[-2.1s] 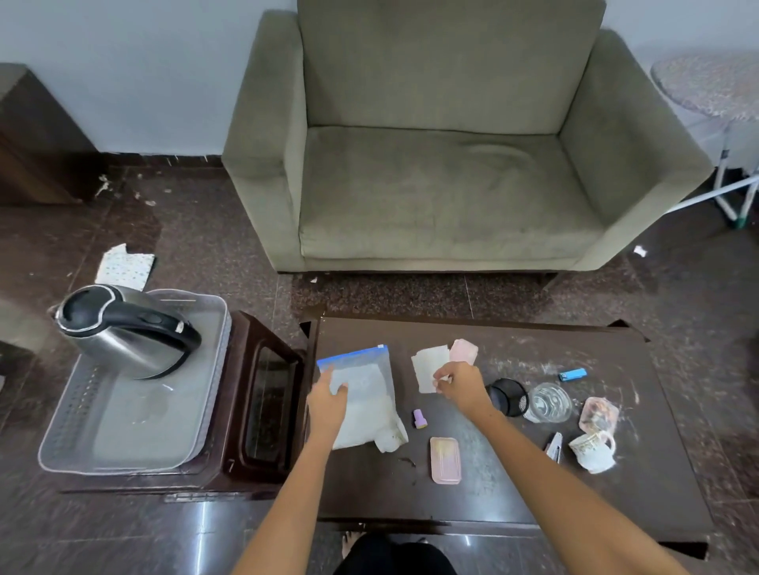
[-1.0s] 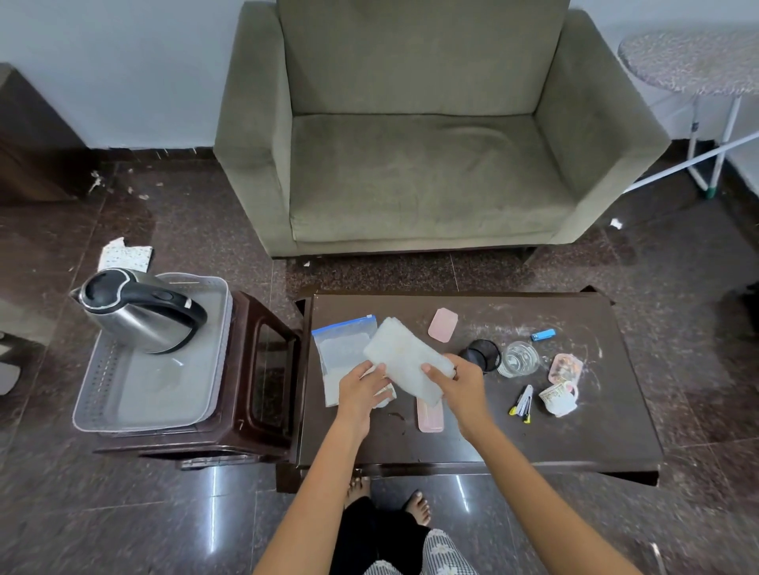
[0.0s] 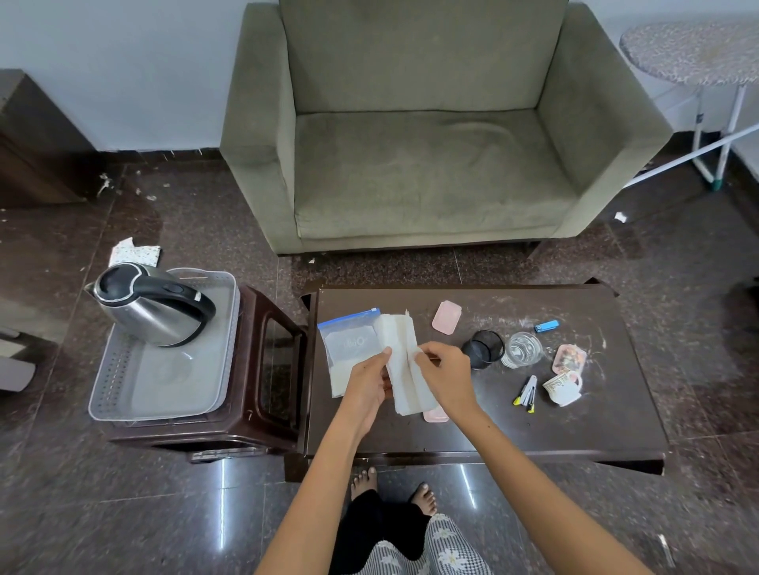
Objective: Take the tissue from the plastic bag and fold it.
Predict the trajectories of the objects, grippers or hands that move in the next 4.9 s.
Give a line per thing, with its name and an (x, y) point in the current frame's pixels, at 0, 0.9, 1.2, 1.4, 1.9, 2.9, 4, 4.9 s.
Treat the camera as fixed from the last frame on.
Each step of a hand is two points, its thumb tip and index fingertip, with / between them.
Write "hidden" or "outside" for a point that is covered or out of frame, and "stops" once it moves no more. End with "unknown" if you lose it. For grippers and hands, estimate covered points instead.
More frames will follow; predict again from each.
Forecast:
white tissue: (404, 362) (402, 343) (403, 344) (407, 356) (404, 348) (412, 361) (413, 364) (413, 351)
left hand: (390, 354)/(400, 350) (400, 349)/(408, 356) (403, 347)/(397, 358) (396, 346)/(396, 357) (383, 349)/(386, 336) (375, 364)/(379, 351) (371, 357)/(381, 350) (367, 381)/(381, 362)
right hand: (422, 356)/(417, 361) (409, 353)/(400, 365) (412, 351)/(406, 362) (414, 348)/(413, 356) (447, 345)/(443, 340) (438, 363)/(438, 358) (445, 368)/(440, 366) (442, 364)/(435, 358)

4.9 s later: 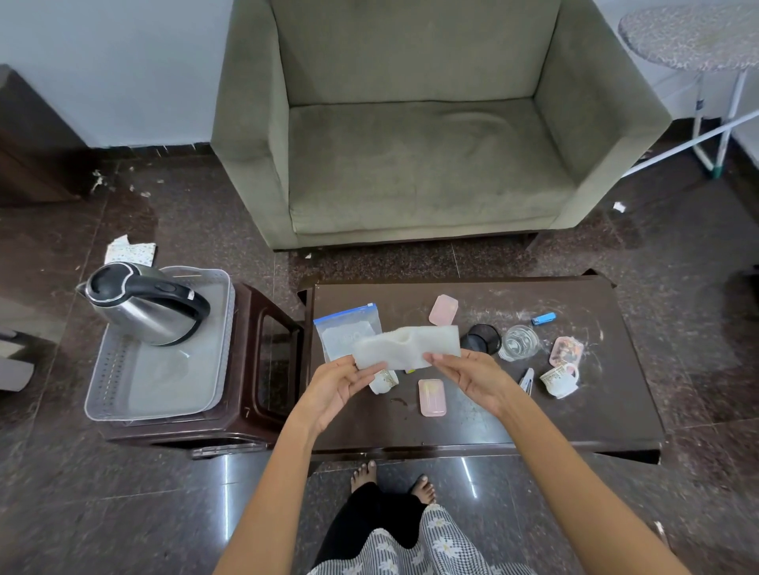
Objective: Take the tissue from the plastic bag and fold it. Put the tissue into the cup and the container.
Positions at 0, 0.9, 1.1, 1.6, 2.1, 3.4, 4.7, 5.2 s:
white tissue: (407, 347) (429, 365) (453, 352) (515, 323) (493, 337) stops
white patterned cup: (384, 381) (384, 381) (384, 381) (384, 381) (384, 381) (384, 381) (390, 383) (405, 381)
left hand: (361, 378)/(375, 359) (407, 368)/(408, 356) (430, 352)/(433, 344) (455, 331)/(460, 320) (474, 351)/(482, 342) (442, 372)/(452, 367) (382, 396)/(391, 391) (390, 395)/(397, 391)
right hand: (436, 360)/(430, 354) (457, 373)/(450, 358) (482, 363)/(474, 345) (552, 330)/(542, 326) (514, 331)/(502, 333) (476, 355)/(473, 353) (400, 392)/(400, 393) (413, 386)/(411, 386)

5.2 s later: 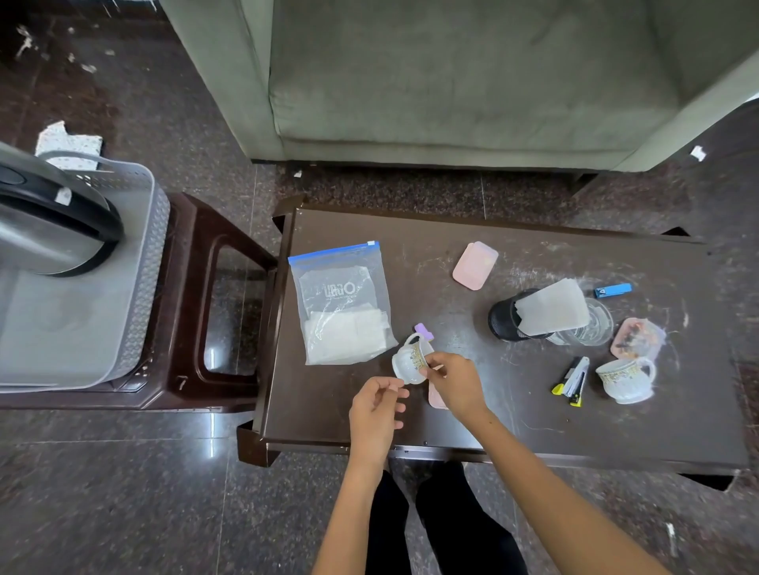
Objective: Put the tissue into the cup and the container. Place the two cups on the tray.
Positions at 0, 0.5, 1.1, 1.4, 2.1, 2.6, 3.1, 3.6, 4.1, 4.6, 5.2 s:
white patterned cup: (413, 360) (496, 352) (634, 375) (630, 379) (630, 403) (386, 437) (150, 394) outside outside outside outside
white patterned cup: (626, 379) (626, 379) (632, 381) (614, 386) (634, 393) (485, 402) (316, 360) (103, 313) (29, 308) (51, 304) (77, 313)
left hand: (391, 388)/(402, 383) (496, 359)/(484, 355) (623, 383)/(607, 371) (620, 386)/(606, 375) (615, 411)/(601, 407) (360, 460)/(363, 446) (106, 411)/(131, 401) outside outside outside outside
right hand: (423, 370)/(420, 370) (513, 382)/(501, 368) (665, 396)/(656, 366) (648, 381)/(626, 366) (690, 433)/(686, 426) (539, 472)/(543, 470) (340, 410)/(331, 406) (93, 340)/(95, 338) (22, 325)/(22, 319) (39, 314)/(46, 311) (75, 338)/(82, 324)

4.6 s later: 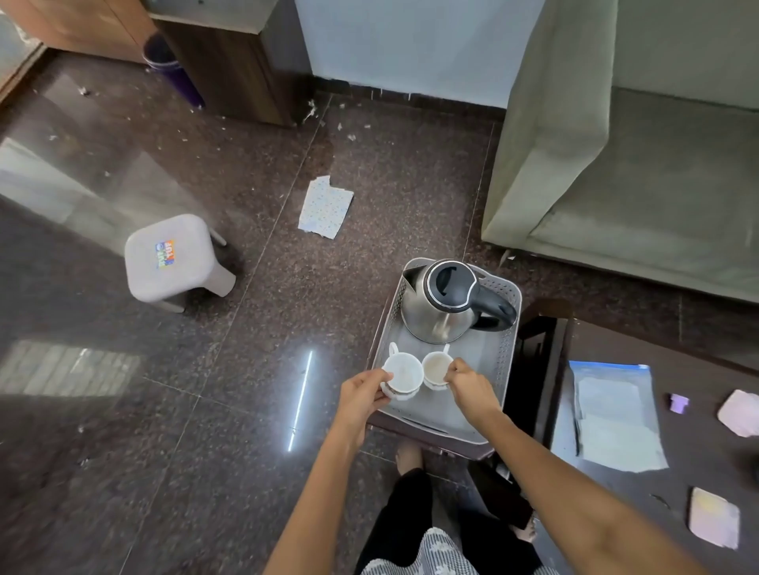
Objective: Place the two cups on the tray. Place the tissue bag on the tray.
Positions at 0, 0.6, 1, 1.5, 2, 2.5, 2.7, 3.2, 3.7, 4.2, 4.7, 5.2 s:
clear zip bag of tissues: (617, 415) (617, 415) (617, 415) (617, 415) (617, 415) (617, 415) (617, 415) (617, 415) (617, 415) (617, 415) (612, 411) (639, 418)
white patterned cup: (402, 373) (413, 366) (401, 368) (399, 361) (406, 357) stops
left hand: (390, 378)/(393, 379) (410, 361)/(410, 372) (391, 371)/(394, 358) (392, 374)/(388, 364) (389, 361)/(388, 358) (399, 367)/(398, 359) (393, 371)/(395, 367) (392, 369)/(392, 362) (460, 380)/(457, 378) (629, 440)/(629, 439) stops
right hand: (453, 382)/(451, 379) (465, 403)/(455, 389) (467, 405)/(456, 391) (463, 408)/(448, 389) (457, 398)/(448, 386) (456, 392)/(447, 384) (458, 391)/(449, 385) (453, 388)/(444, 381) (491, 392)/(482, 386) (663, 450)/(653, 442) (641, 431)/(652, 420) (658, 432)/(686, 444)

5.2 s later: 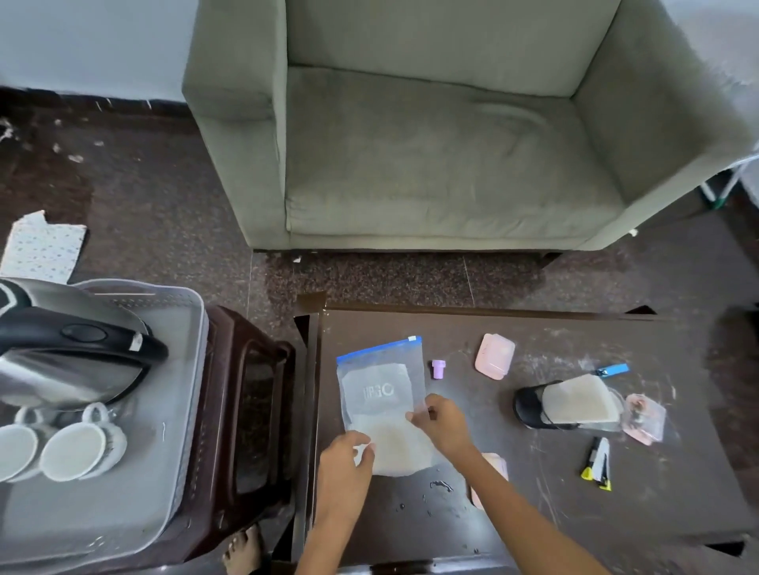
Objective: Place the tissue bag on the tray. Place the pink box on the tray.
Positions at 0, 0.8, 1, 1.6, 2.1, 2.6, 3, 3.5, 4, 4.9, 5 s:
clear zip bag of tissues: (385, 405) (437, 447) (420, 444) (411, 457) (440, 439) (279, 400) (189, 359) (179, 354) stops
left hand: (368, 445)/(372, 439) (377, 441)/(370, 407) (367, 439)/(351, 399) (375, 449)/(369, 443) (361, 421)/(361, 409) (212, 438)/(218, 428) (98, 444)/(103, 434) (87, 449)/(87, 444) (102, 456)/(110, 448) (501, 517)/(507, 513) (509, 517)/(515, 514)
right hand: (409, 414)/(428, 419) (485, 456)/(510, 390) (480, 447)/(488, 379) (459, 479)/(455, 432) (450, 448)/(448, 423) (273, 395)/(276, 350) (176, 357)/(194, 332) (192, 369)/(190, 369) (183, 358)/(194, 358) (547, 513)/(545, 504) (532, 509)/(540, 492)

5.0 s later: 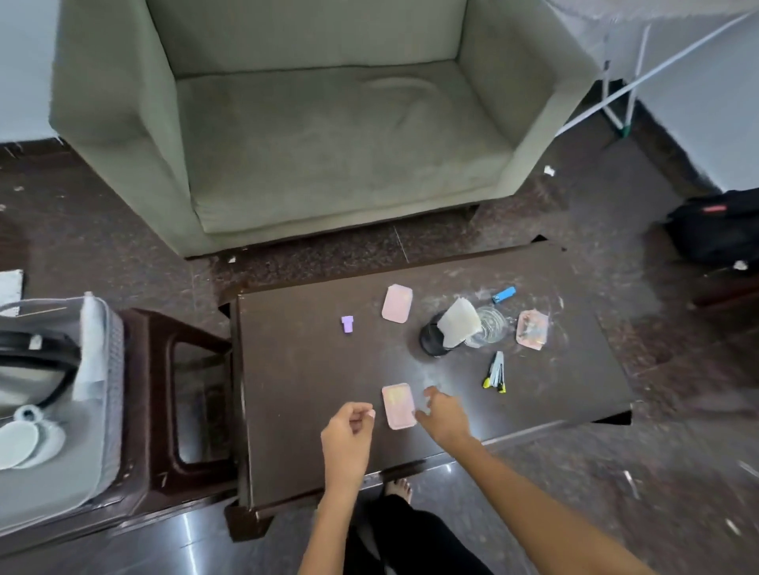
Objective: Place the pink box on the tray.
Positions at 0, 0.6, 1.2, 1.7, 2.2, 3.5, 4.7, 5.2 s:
small pink-lidded box: (398, 405) (412, 406) (503, 374) (513, 357) (524, 365) (131, 437) outside outside
small pink-lidded box with colorful contents: (533, 328) (533, 328) (533, 328) (535, 323) (557, 342) (223, 411) outside (4, 503)
left hand: (369, 412)/(374, 409) (398, 418)/(387, 399) (502, 375)/(488, 375) (513, 358)/(499, 361) (529, 365)/(513, 371) (97, 448)/(114, 444) outside outside
right hand: (415, 411)/(426, 399) (419, 395)/(411, 400) (529, 365)/(524, 374) (525, 338)/(536, 320) (565, 335)/(563, 331) (218, 406)/(227, 395) outside outside/(2, 491)

